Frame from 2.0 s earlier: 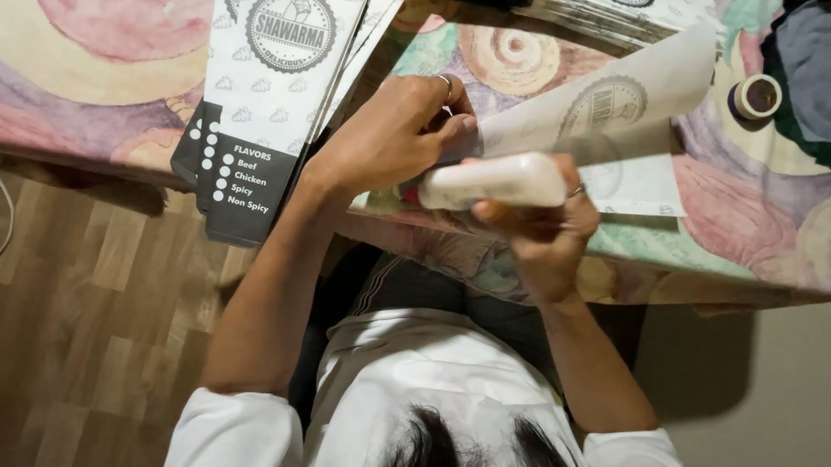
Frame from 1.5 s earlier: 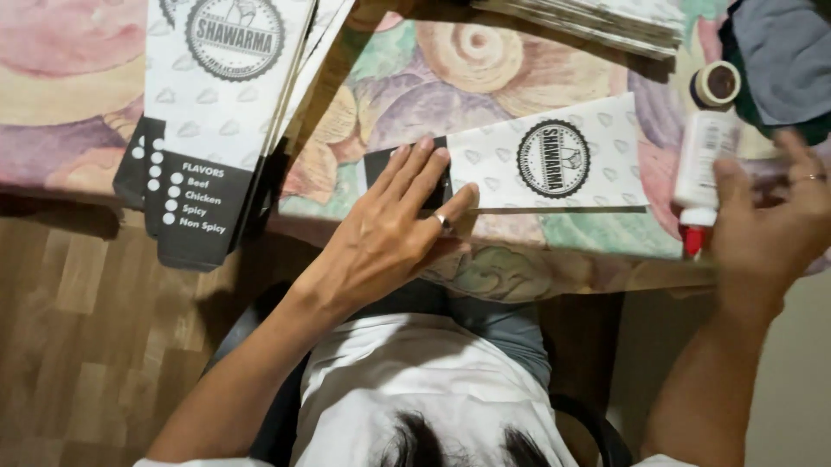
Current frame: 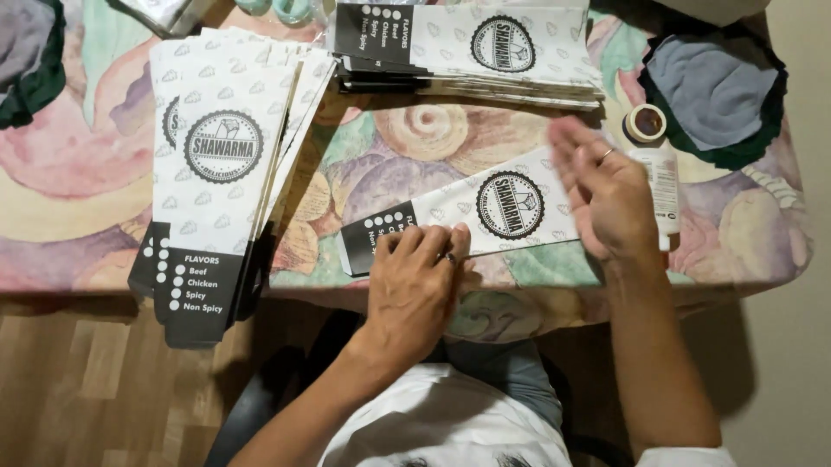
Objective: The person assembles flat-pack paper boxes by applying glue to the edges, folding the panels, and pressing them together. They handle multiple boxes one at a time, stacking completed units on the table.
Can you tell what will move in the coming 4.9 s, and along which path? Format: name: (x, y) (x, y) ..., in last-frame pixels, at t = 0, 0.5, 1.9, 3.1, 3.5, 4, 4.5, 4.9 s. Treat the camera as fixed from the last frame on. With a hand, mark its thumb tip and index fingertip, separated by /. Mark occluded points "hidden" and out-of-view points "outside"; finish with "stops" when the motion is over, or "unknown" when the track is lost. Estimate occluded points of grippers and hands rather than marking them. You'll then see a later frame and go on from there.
black and white shawarma paper box: (470, 211) (468, 212) (478, 54) stops
black and white shawarma paper box: (217, 184) (217, 184) (478, 206) (477, 210) (476, 209) (478, 211) (480, 211) (485, 206)
black and white shawarma paper box: hidden hidden (218, 141) (223, 161) stops
left hand: (475, 258)/(466, 233) (435, 217)/(426, 174) (170, 151)/(127, 112) (395, 252)/(406, 238) (401, 249)/(411, 240) (408, 247)/(409, 240) (440, 233)/(420, 259) (437, 223)/(435, 221)
right hand: (579, 156)/(568, 125) (489, 221)/(494, 166) (516, 245)/(495, 228) (559, 234)/(552, 223) (545, 231)/(549, 224) (499, 238)/(498, 227) (513, 247)/(508, 161) (519, 246)/(511, 159)

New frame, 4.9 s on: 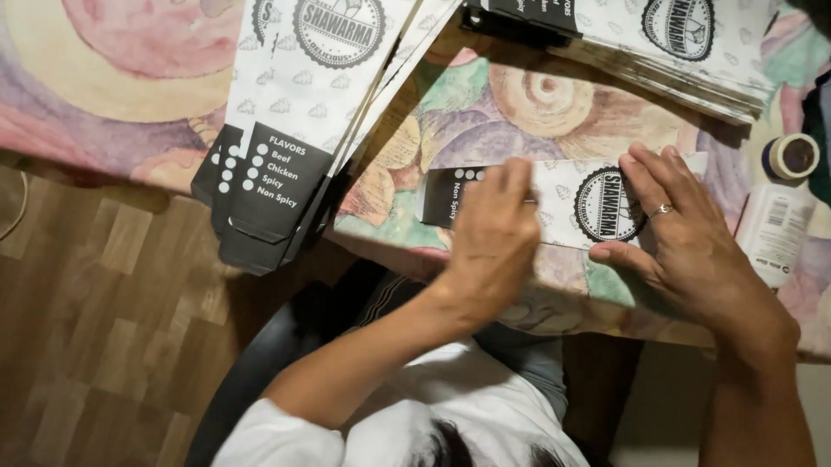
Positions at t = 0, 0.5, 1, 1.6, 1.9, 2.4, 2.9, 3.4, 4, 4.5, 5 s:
white glue bottle with red tip: (771, 240) (771, 240) (771, 240) (771, 240) (771, 240) outside (772, 285) (699, 270) (533, 224) (779, 238) (820, 256)
black and white shawarma paper box: (567, 201) (566, 200) (567, 202) (579, 202) (597, 207) (582, 203) (590, 204) (583, 188) (590, 180) (582, 212) (594, 210)
left hand: (518, 209)/(519, 208) (535, 214)/(542, 191) (512, 224)/(505, 168) (510, 226)/(516, 186) (520, 237)/(539, 210) (491, 232)/(519, 218) (522, 174)/(508, 181) (522, 162)/(504, 165) (522, 160)/(512, 164) (511, 262)/(528, 233) (465, 274)/(505, 223)
right hand: (599, 258)/(624, 161) (596, 254)/(624, 158) (626, 238)/(672, 161) (627, 303)/(688, 233) (755, 260)/outside outside (726, 297)/(826, 275) (667, 280)/(766, 266) (499, 251)/(542, 213) (804, 241)/outside (629, 311)/(689, 258)

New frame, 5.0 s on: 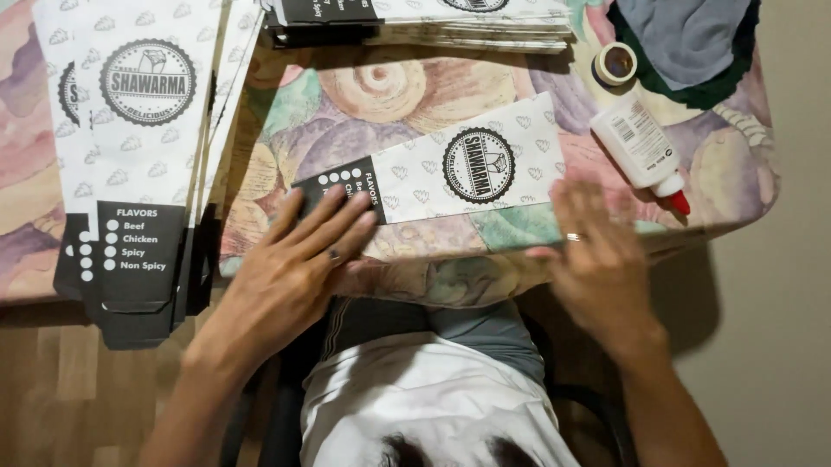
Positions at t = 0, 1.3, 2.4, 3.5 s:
black and white shawarma paper box: (435, 173) (408, 7) stops
black and white shawarma paper box: (143, 143) (119, 105) (433, 174) (425, 170)
left hand: (361, 272)/(377, 212) (73, 171)/(30, 161) (348, 232)/(354, 216) (358, 227)/(365, 222)
right hand: (527, 252)/(557, 185) (607, 92)/(610, 71) (526, 210)/(517, 194) (449, 211)/(443, 191)

